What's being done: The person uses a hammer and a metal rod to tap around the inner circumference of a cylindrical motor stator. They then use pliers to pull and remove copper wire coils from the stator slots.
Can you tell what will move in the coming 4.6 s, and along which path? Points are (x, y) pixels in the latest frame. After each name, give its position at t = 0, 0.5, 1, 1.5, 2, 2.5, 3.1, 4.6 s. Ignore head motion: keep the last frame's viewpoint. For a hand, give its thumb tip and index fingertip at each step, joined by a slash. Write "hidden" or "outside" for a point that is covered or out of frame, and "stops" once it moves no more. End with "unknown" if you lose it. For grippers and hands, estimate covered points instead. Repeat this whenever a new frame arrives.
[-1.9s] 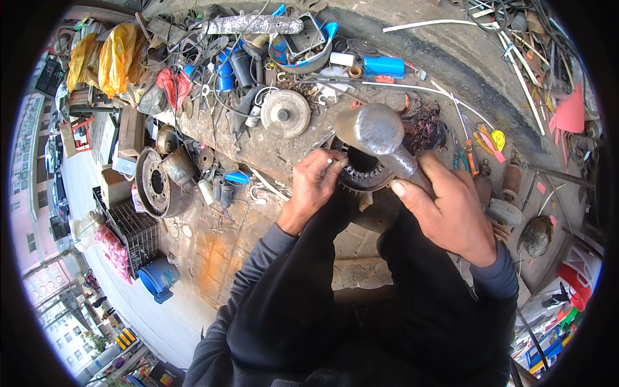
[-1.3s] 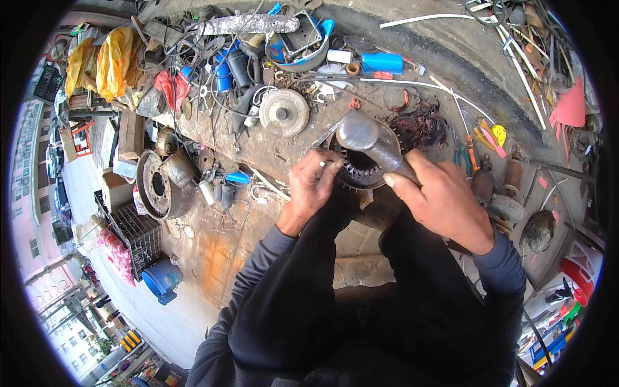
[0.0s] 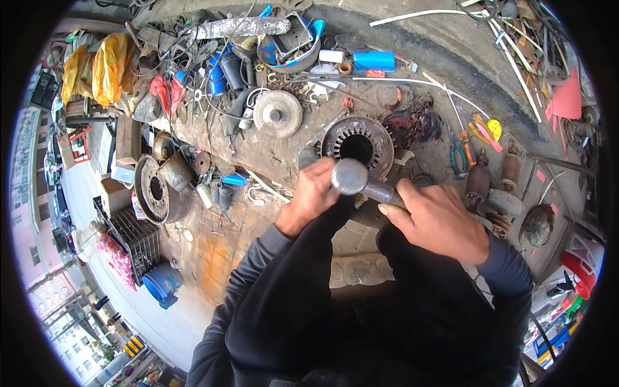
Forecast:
steel hammer: (368, 186) (388, 164) (385, 217) (411, 159) (380, 220) (416, 154) (371, 198) (428, 154)
thin metal rod: (330, 179) (331, 187) (331, 184) (331, 182) (335, 181) (338, 181) hidden (369, 173)
left hand: (345, 181)/(347, 172) (350, 183)/(346, 178) (352, 193)/(355, 176) (350, 181)/(346, 178) (356, 190)/(357, 178) (358, 180)/(353, 174) (361, 190)/(363, 176) (374, 172)/(374, 166)
right hand: (387, 209)/(405, 199) (400, 195)/(418, 191) (394, 235)/(415, 210) (414, 199)/(435, 192) (395, 241)/(420, 223) (422, 190)/(441, 188) (397, 225)/(419, 213) (433, 193)/(452, 189)

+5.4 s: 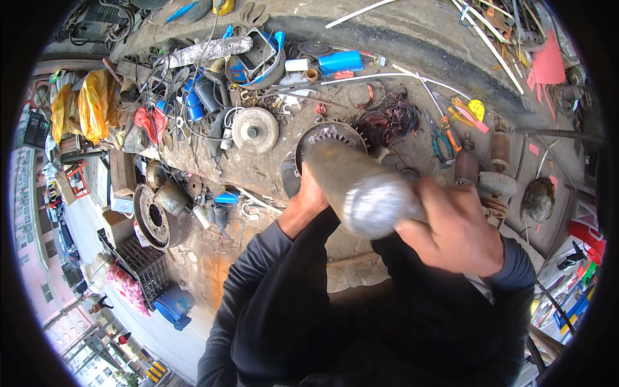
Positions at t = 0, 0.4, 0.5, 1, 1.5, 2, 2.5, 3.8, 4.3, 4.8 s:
steel hammer: (385, 200) (397, 140) (398, 137) (369, 166) (391, 134) (385, 167) (387, 129) (376, 129) (379, 143) (373, 128)
thin metal rod: (335, 168) (330, 163) (329, 157) (327, 152) (325, 147) (320, 144) (316, 141) (318, 136) (314, 135) (310, 133)
left hand: (354, 174)/(356, 161) (350, 161)/(346, 156) (349, 157)/(346, 153) (352, 164)/(353, 153) (345, 147)/(341, 144) (352, 155)/(352, 142) (338, 140)/(333, 141) (338, 137)/(331, 135) (346, 143)/(343, 135) (334, 135)/(327, 135)
right hand: (389, 216)/(412, 194) (404, 180)/(429, 177) (404, 176)/(428, 174) (387, 196)/(407, 182) (401, 170)/(424, 168) (385, 193)/(412, 177) (397, 170)/(415, 164) (388, 166)/(409, 162) (382, 181)/(408, 171) (388, 164)/(409, 160)

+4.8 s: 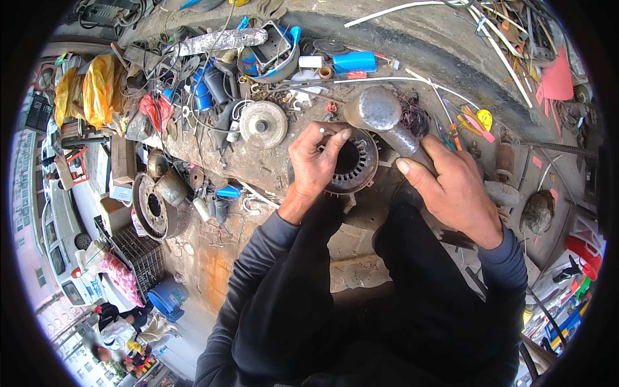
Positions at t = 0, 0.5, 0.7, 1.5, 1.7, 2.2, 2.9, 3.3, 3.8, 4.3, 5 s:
steel hammer: (390, 130) (390, 127) (392, 140) (391, 117) (389, 117) (356, 136) (391, 115) (359, 154) (376, 114) (368, 130) (377, 114)
thin metal rod: (323, 131) (323, 134) (334, 135) (314, 127) (316, 130) (314, 130) (312, 130) (308, 130) (302, 130) (322, 133) (297, 134)
left hand: (347, 134)/(340, 134) (344, 135)/(335, 134) (345, 139)/(342, 132) (337, 129)/(329, 130) (337, 131)/(329, 131) (345, 138)/(342, 128) (330, 132)/(329, 129) (339, 142)/(337, 129) (321, 130)/(319, 130) (328, 140)/(327, 134) (316, 134)/(312, 134)
right hand: (403, 166)/(422, 164) (400, 165)/(421, 161) (396, 182)/(422, 172) (401, 158)/(423, 156) (399, 159)/(420, 155) (376, 164)/(398, 158) (398, 157)/(418, 155) (372, 176)/(396, 164) (387, 155)/(410, 152) (379, 178)/(403, 168) (387, 152)/(408, 148)

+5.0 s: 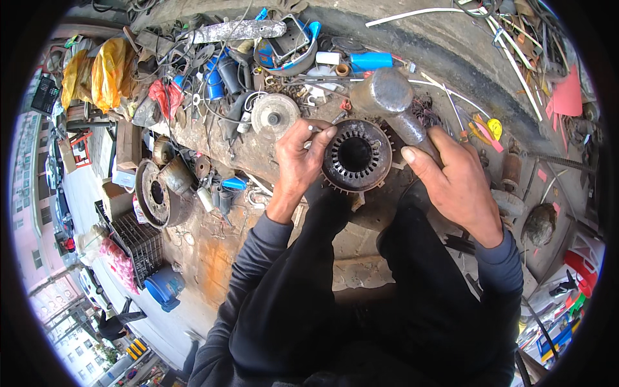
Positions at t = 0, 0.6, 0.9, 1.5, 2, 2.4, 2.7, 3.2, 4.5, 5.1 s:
steel hammer: (398, 114) (392, 123) (389, 125) (359, 125) (359, 133) (345, 139) (369, 130) (351, 182) (335, 176) (367, 156)
thin metal rod: (312, 129) (310, 134) (321, 139) (310, 146) (317, 150) (317, 153) (306, 159) hidden hidden (320, 175)
left hand: (332, 129)/(328, 130) (328, 137)/(323, 135) (335, 140)/(330, 139) (327, 145)/(323, 142) (328, 154)/(323, 144) (330, 154)/(326, 147) (325, 155)/(320, 153) (330, 158)/(324, 154) (336, 168)/(335, 157) (334, 173)/(328, 163)
right hand: (406, 152)/(425, 151) (402, 163)/(422, 160) (398, 169)/(420, 164) (382, 161)/(402, 157) (380, 179)/(400, 169) (373, 167)/(393, 163) (386, 171)/(404, 168) (370, 217)/(391, 189) (364, 203)/(385, 191) (381, 201)/(405, 191)

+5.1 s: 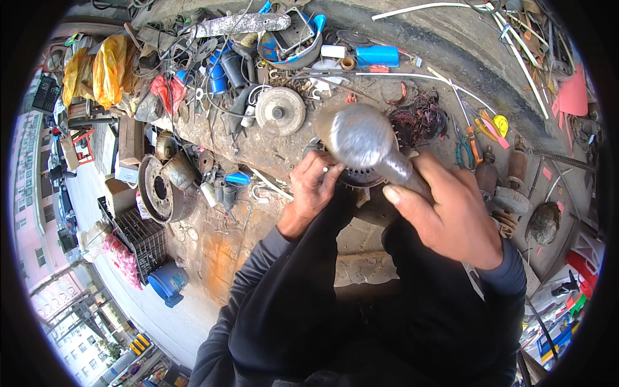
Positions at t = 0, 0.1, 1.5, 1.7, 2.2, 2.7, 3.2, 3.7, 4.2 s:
steel hammer: (375, 151) (354, 210) (368, 166) (401, 140) (396, 174) (403, 158) (395, 186) (399, 161) (398, 188)
thin metal rod: (326, 169) (326, 170) (332, 180) (320, 180) (341, 180) (338, 182) (334, 185) (329, 188) hidden
left hand: (340, 168)/(334, 157) (345, 171)/(340, 157) (341, 176)/(340, 169) (341, 173)/(334, 172) (352, 179)/(348, 172) (348, 177)/(349, 173) (352, 183)/(352, 171) (350, 183)/(349, 177) (357, 191)/(360, 179)
right hand: (390, 197)/(414, 187) (380, 233)/(402, 200) (392, 199)/(411, 191) (406, 183)/(426, 180) (402, 212)/(428, 199) (411, 198)/(431, 193) (406, 223)/(433, 210) (412, 198)/(431, 193) (411, 226)/(434, 206)

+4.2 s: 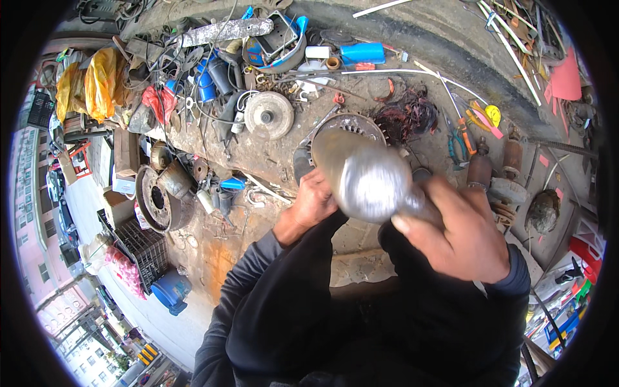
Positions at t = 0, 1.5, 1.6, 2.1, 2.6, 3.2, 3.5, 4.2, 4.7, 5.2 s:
steel hammer: (382, 187) (398, 164) (403, 157) (378, 224) (415, 148) (380, 194) (416, 152) (392, 178) (450, 150) (443, 162)
thin metal rod: hidden (332, 193) (337, 189) (338, 183) (339, 177) (341, 173) (342, 172) (306, 150) (278, 135) (269, 128)
left hand: (348, 190)/(351, 179) (351, 186)/(350, 179) (356, 183)/(356, 176) (359, 192)/(363, 174) (360, 174)/(359, 167) (361, 187)/(364, 170) (364, 169)/(362, 163) (365, 172)/(370, 161) (272, 129)/(280, 128) (261, 121)/(270, 120)
right hand: (397, 225)/(420, 204) (410, 202)/(433, 195) (414, 196)/(437, 189) (395, 241)/(419, 219) (423, 186)/(445, 183) (401, 220)/(423, 209) (424, 193)/(446, 188) (410, 200)/(433, 195) (441, 162)/(440, 175) (435, 175)/(436, 183)

